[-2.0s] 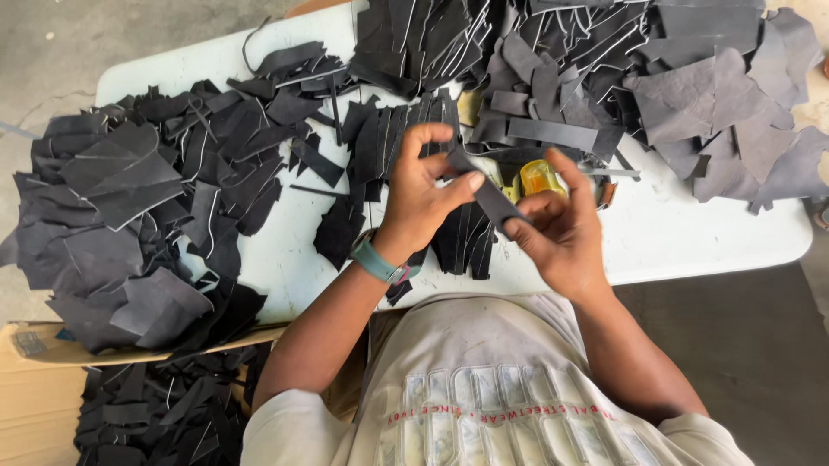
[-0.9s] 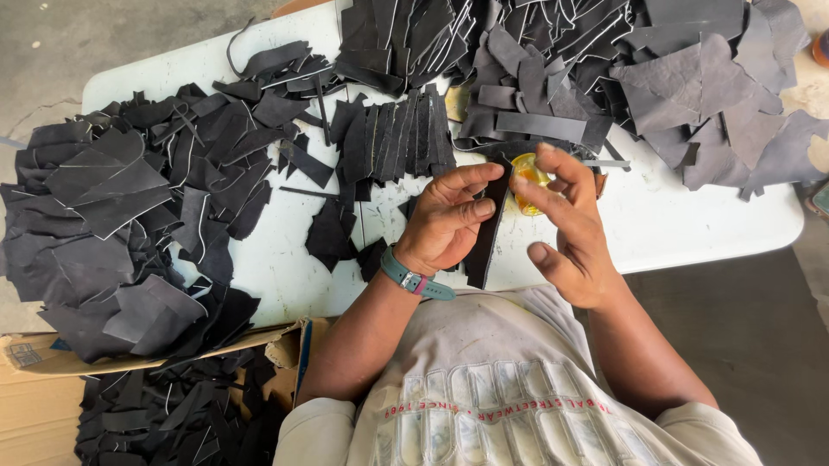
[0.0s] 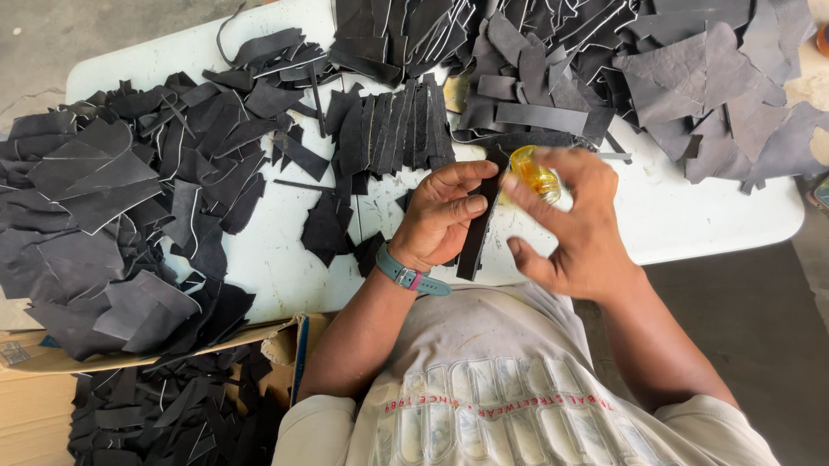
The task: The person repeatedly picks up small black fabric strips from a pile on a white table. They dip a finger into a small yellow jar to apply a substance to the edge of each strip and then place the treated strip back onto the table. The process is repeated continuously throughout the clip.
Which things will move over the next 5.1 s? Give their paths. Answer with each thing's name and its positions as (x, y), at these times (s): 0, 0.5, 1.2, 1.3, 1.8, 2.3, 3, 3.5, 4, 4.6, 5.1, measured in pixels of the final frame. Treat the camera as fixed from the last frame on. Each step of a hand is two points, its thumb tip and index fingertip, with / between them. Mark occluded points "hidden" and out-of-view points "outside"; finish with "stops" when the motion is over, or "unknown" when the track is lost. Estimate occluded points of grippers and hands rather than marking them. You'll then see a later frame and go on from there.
black fabric strip: (481, 217) (476, 194) (482, 194) (482, 192) (465, 177) (469, 174) (470, 180) (474, 199) (477, 212) (470, 199) (347, 152)
left hand: (477, 204)/(488, 170) (470, 209)/(479, 167) (468, 225)/(488, 163) (466, 228)/(488, 160) (473, 221)/(467, 173) (476, 211)/(477, 171) (464, 227)/(471, 164) (462, 232)/(475, 179) (464, 249)/(483, 181) (463, 228)/(473, 165) (350, 147)/(331, 133)
right hand: (513, 242)/(506, 185) (499, 299)/(490, 241) (500, 273)/(486, 236) (499, 274)/(485, 240) (520, 275)/(501, 247) (512, 270)/(489, 221) (515, 266)/(483, 247) (520, 250)/(481, 224) (540, 195)/(535, 135) (508, 286)/(471, 272) (579, 152)/(598, 78)

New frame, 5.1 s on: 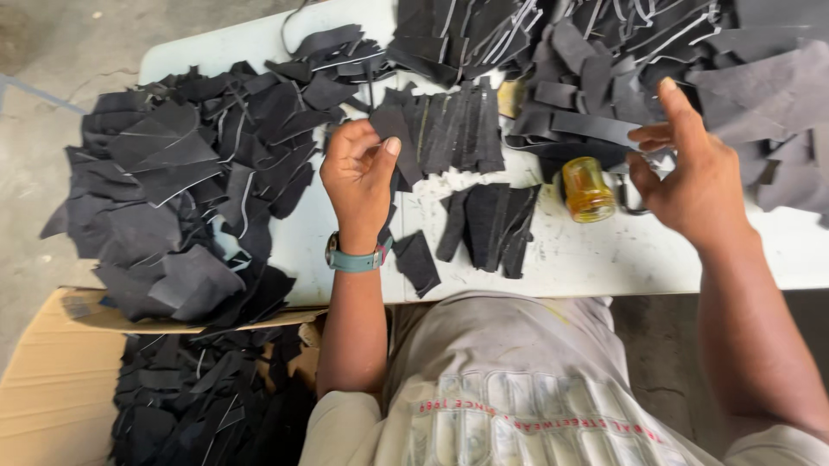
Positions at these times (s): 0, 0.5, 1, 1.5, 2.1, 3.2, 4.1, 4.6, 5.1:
black fabric strip: (396, 145) (394, 114) (401, 121) stops
long dark fabric strip: (598, 127) (619, 81) (613, 111) (524, 175) (513, 188) (536, 235) (536, 202) (536, 198) (539, 211)
left hand: (396, 139)/(379, 124) (383, 121)/(385, 119) (385, 105)/(381, 87) (523, 179)/(530, 170) (511, 183)/(520, 177) (528, 223)/(546, 181) (517, 224)/(532, 180) (512, 228)/(531, 176) (515, 246)/(540, 184)
right hand: (634, 162)/(666, 85) (606, 156)/(635, 64) (655, 137)/(711, 67) (633, 240)/(624, 195) (596, 238)/(586, 195) (578, 263)/(585, 179) (556, 310)/(561, 237) (543, 304)/(535, 262) (556, 258)/(554, 210)

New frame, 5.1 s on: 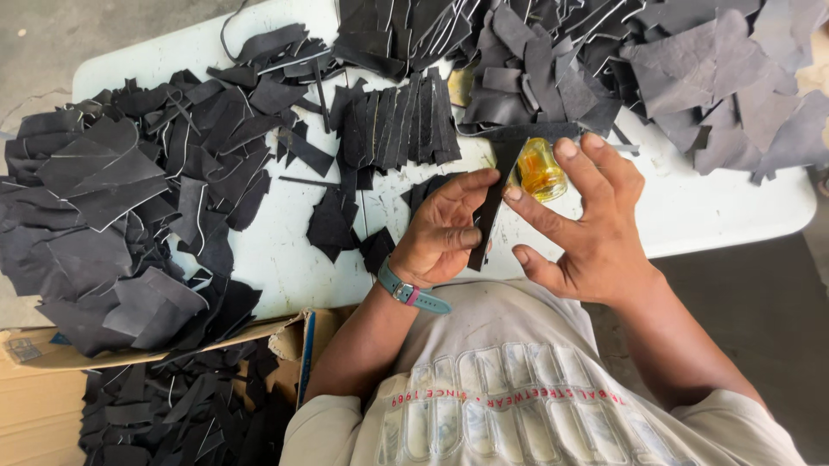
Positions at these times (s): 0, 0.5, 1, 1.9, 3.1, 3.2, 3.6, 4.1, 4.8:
long dark fabric strip: (495, 201) (497, 214) (343, 128) (339, 129) hidden hidden hidden hidden hidden
short tapered black fabric strip: hidden hidden hidden (603, 83) (510, 189) (508, 202) (488, 187) (483, 200) (488, 212)
left hand: (476, 237)/(496, 174) (478, 249)/(505, 179) (349, 143)/(354, 136) (323, 146)/(334, 138) (493, 200)/(478, 136) (494, 211)/(489, 164) (475, 188)/(457, 154) (475, 200)/(479, 175) (480, 208)/(488, 173)
right hand: (518, 245)/(511, 199) (549, 202)/(553, 144) (564, 135)/(585, 49) (586, 89)/(631, 18) (524, 199)/(560, 104) (527, 202)/(556, 107) (558, 226)/(540, 185) (554, 245)/(537, 189) (534, 248)/(513, 194)

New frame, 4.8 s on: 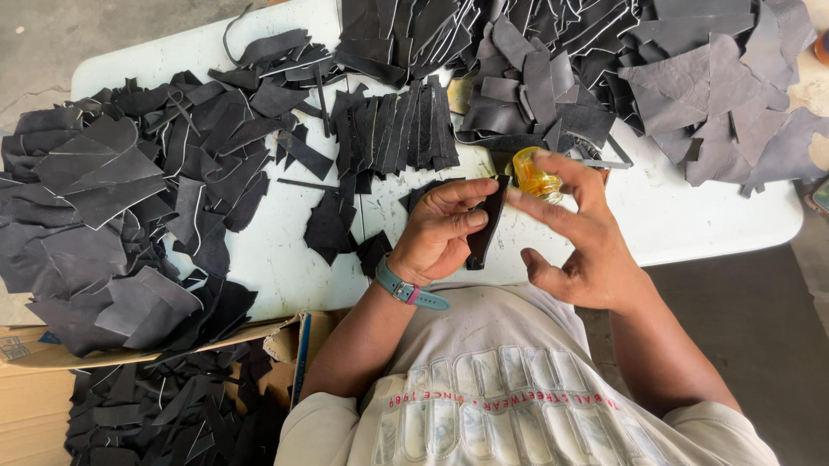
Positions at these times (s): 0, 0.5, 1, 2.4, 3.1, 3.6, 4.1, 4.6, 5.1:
wide dark fabric strip: (539, 89) (539, 89) (539, 89) (539, 89) (539, 89) (539, 89) (590, 136) (463, 177) (461, 201)
left hand: (480, 219)/(488, 184) (477, 228)/(492, 173) (472, 226)/(485, 170) (375, 245)/(374, 244) (375, 275)/(380, 276) (498, 288)/(489, 291) (533, 150)/(516, 92) (460, 166)/(461, 152) (464, 197)/(445, 137)
right hand: (533, 259)/(515, 205) (517, 268)/(498, 223) (520, 265)/(495, 248) (588, 219)/(600, 177) (628, 164)/(653, 124) (539, 126)/(566, 29) (572, 133)/(616, 73) (550, 238)/(537, 195) (553, 251)/(541, 211)

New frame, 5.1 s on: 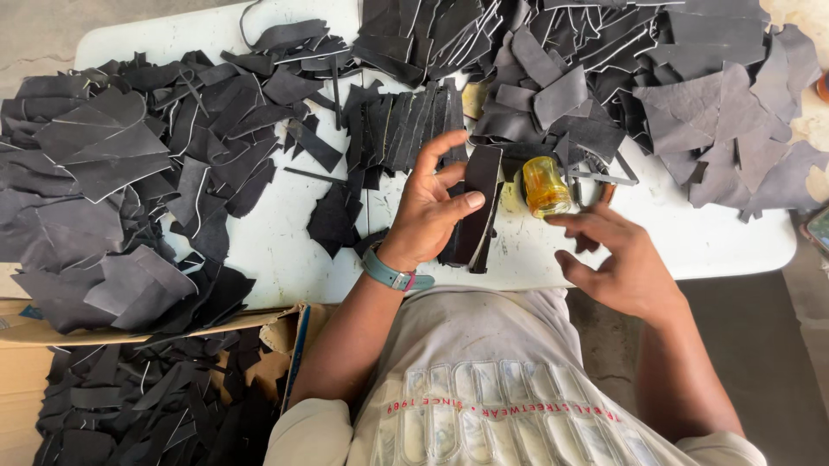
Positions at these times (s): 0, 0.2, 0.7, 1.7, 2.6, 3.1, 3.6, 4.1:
wide dark fabric strip: (474, 205) (488, 214) (497, 231) (490, 230) (496, 203) (492, 185) (481, 174) (483, 177)
left hand: (479, 200)/(465, 139) (482, 201)/(489, 173) (494, 216)/(504, 178) (485, 212)/(499, 175) (492, 217)/(493, 179) (497, 226)/(492, 152) (492, 212)/(474, 135) (487, 216)/(473, 137)
right hand: (560, 261)/(551, 221) (565, 283)/(549, 212) (542, 255)/(537, 183) (538, 218)/(543, 160) (590, 277)/(536, 193) (553, 278)/(507, 200) (513, 277)/(506, 213) (510, 277)/(504, 234)

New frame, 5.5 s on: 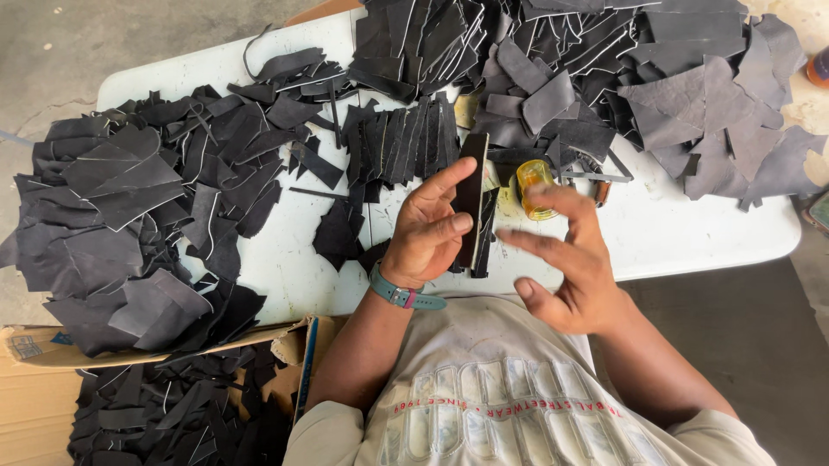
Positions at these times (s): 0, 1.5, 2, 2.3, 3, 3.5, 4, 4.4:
wide dark fabric strip: (469, 198) (482, 212) (478, 211) (474, 205) (462, 185) (345, 128) (340, 155) hidden
left hand: (467, 222)/(471, 163) (476, 233)/(485, 174) (471, 227)/(477, 173) (475, 218)/(472, 167) (461, 184)/(447, 144) (346, 133)/(334, 127) (340, 162)/(331, 156) (336, 179)/(342, 165)
right hand: (517, 284)/(500, 242) (504, 309)/(486, 271) (499, 311)/(484, 275) (511, 316)/(502, 284) (549, 263)/(557, 227) (542, 257)/(549, 221) (532, 256)/(537, 228) (570, 234)/(582, 210)

